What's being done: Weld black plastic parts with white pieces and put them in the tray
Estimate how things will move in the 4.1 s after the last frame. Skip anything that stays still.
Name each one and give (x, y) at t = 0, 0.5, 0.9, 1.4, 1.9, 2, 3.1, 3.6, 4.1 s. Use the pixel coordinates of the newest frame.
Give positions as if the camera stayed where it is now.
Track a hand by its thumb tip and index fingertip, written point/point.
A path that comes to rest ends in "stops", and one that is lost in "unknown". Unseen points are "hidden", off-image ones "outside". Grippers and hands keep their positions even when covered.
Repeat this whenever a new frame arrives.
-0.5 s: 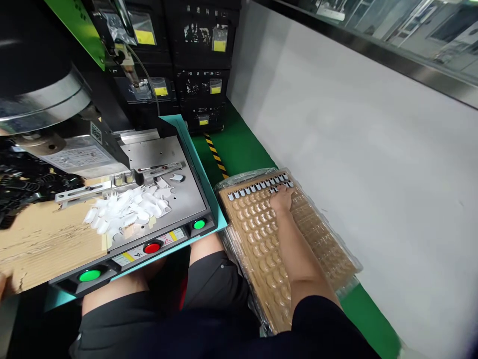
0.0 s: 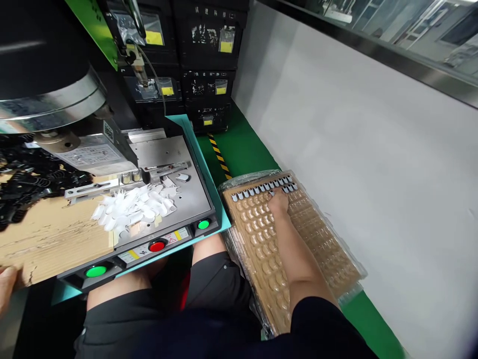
small white piece: hidden hidden hidden hidden (167, 193) (165, 191) (127, 174) (125, 174) (106, 178)
small white piece: hidden hidden hidden (168, 198) (174, 198) (175, 196) (133, 173) (131, 172) (122, 174)
right hand: (271, 197)/(273, 191) (249, 188)/(249, 183) (160, 215)/(159, 204) (171, 199)/(170, 200) (182, 190)/(183, 192) (181, 190)/(182, 192) (137, 181)/(130, 169) (133, 185)/(127, 170) (136, 183)/(130, 168)

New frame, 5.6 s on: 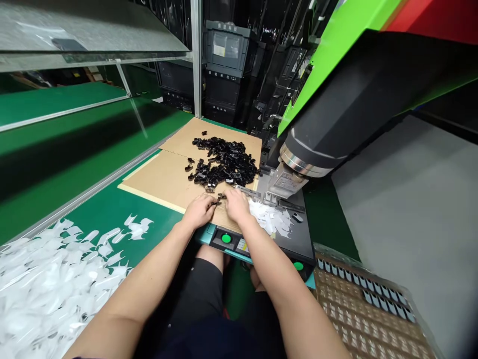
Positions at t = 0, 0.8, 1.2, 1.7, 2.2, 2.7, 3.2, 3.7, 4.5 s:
black plastic part: (215, 200) (266, 199) (269, 199) (271, 199) (269, 200) (267, 201) (265, 202) (269, 197) (267, 237)
black plastic part: (222, 196) (276, 202) (274, 202) (275, 201) (277, 203) (279, 206) (280, 208) (279, 202) (274, 239)
left hand: (215, 206)/(218, 203) (265, 202)/(266, 198) (271, 205)/(272, 198) (226, 239)/(236, 216) (256, 236)/(254, 207) (268, 232)/(262, 210) (267, 207)/(265, 194) (273, 200)/(272, 196) (270, 247)/(266, 234)
right hand: (228, 200)/(223, 195) (279, 206)/(278, 201) (277, 208)/(277, 199) (300, 265)/(300, 244) (278, 240)/(285, 222) (272, 228)/(278, 215) (278, 208)/(284, 200) (277, 201)/(279, 197) (271, 245)/(274, 234)

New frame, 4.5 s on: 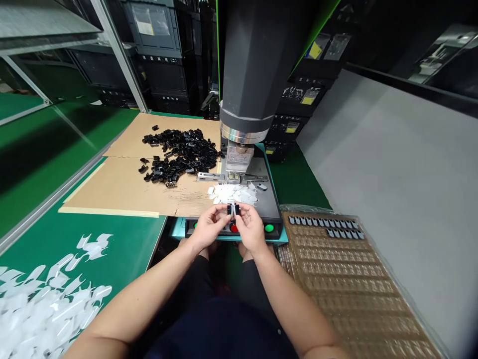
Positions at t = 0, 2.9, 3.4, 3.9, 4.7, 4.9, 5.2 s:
black plastic part: (229, 209) hidden (320, 235) stops
black plastic part: (237, 209) (328, 236) hidden hidden (325, 232) stops
right hand: (234, 215)/(236, 205) (327, 238)/(331, 236) (318, 236)/(321, 231) (305, 215)/(306, 211) (257, 204)/(253, 202) (258, 203)/(255, 203) (262, 201)/(258, 200)

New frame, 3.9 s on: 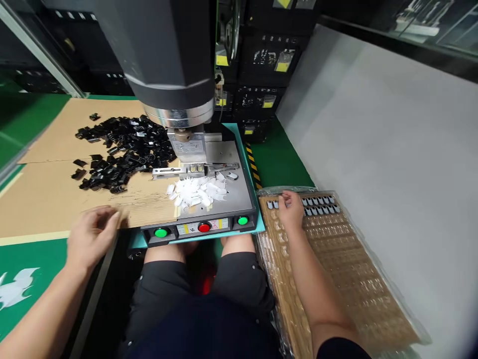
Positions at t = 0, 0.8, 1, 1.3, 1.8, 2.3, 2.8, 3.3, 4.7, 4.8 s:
small white piece: hidden hidden hidden (217, 190) (205, 196) (182, 169) (193, 167) (180, 168) hidden hidden
small white piece: hidden (223, 194) (224, 195) (226, 190) (217, 193) (210, 167) (200, 167) (189, 167) hidden hidden
left hand: (124, 213)/(119, 212) (213, 204)/(214, 198) (218, 202)/(217, 197) (220, 195)/(221, 185) (207, 191)/(203, 192) (180, 171)/(183, 170) (197, 172)/(197, 167) (142, 185)/(140, 176) (188, 170)/(189, 165) (194, 170)/(194, 165)
right hand: (281, 199)/(282, 194) (226, 195)/(222, 194) (227, 195)/(224, 195) (229, 191)/(227, 191) (223, 191)/(223, 190) (215, 169)/(210, 166) (204, 174)/(195, 167) (194, 176)/(188, 169) (206, 169)/(203, 163) (204, 169)/(202, 163)

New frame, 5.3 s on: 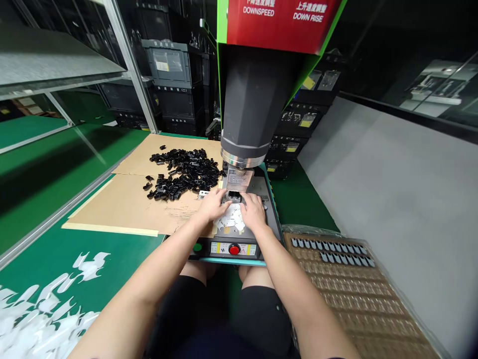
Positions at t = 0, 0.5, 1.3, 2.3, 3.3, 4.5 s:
black plastic part: (232, 194) (232, 194) hidden (231, 195) (228, 225) (224, 230)
black plastic part: (237, 194) (237, 194) hidden (242, 197) (235, 226) (236, 232)
left hand: (229, 201)/(227, 190) (197, 244)/(202, 218) (236, 232)/(224, 205) (230, 201)/(227, 191) (230, 232)/(227, 222) (222, 231)/(228, 225)
right hand: (244, 204)/(241, 194) (274, 250)/(269, 231) (242, 224)/(247, 209) (239, 201)/(243, 192) (233, 232)/(234, 221) (239, 231)/(238, 222)

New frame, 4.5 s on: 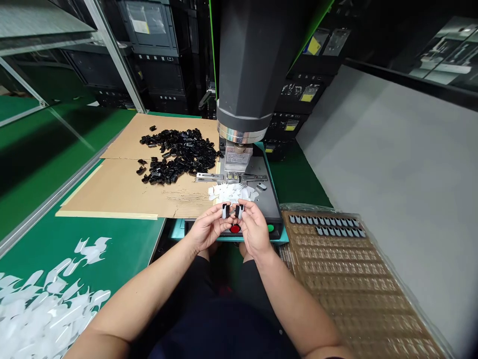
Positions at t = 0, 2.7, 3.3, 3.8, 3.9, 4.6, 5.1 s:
black plastic part: (226, 210) (308, 229) stops
black plastic part: (239, 210) (314, 229) stops
small white piece: hidden hidden (214, 193) (213, 193) (213, 192) (212, 185) (231, 176)
small white piece: hidden hidden (250, 199) (252, 199) (254, 198) (258, 193) (237, 176)
left hand: (224, 211)/(229, 205) (188, 206)/(187, 204) (208, 193)/(215, 191) (212, 191)/(213, 191) (212, 191)/(213, 192) (211, 186)/(210, 188) (233, 179)/(234, 181)
right hand: (242, 210)/(240, 202) (270, 209)/(266, 202) (253, 203)/(247, 201) (254, 201)/(253, 201) (255, 201)/(253, 200) (259, 195)/(257, 194) (238, 179)/(235, 176)

